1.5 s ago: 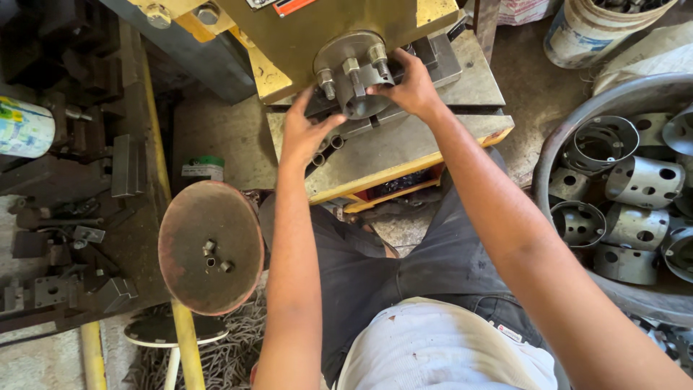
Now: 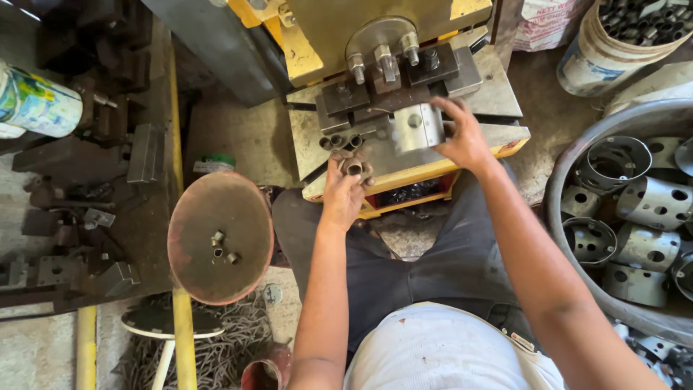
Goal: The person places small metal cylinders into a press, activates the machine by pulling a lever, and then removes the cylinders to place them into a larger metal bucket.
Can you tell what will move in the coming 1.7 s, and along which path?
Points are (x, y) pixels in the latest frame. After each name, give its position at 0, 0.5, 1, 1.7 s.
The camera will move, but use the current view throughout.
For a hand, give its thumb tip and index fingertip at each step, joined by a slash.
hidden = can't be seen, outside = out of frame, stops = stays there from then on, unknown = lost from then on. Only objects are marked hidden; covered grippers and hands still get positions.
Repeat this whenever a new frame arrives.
large perforated metal cylinder: (417, 128) (390, 93) (391, 89) (395, 90)
small metal bushing: (353, 168) (340, 151) (335, 101) hidden
left hand: (357, 176)/(350, 156) (329, 159)/(340, 141) (351, 101)/(342, 89) (377, 71)/(363, 75)
right hand: (427, 142)/(430, 99) (407, 106)/(410, 62) (400, 92)/(416, 53) (403, 86)/(413, 58)

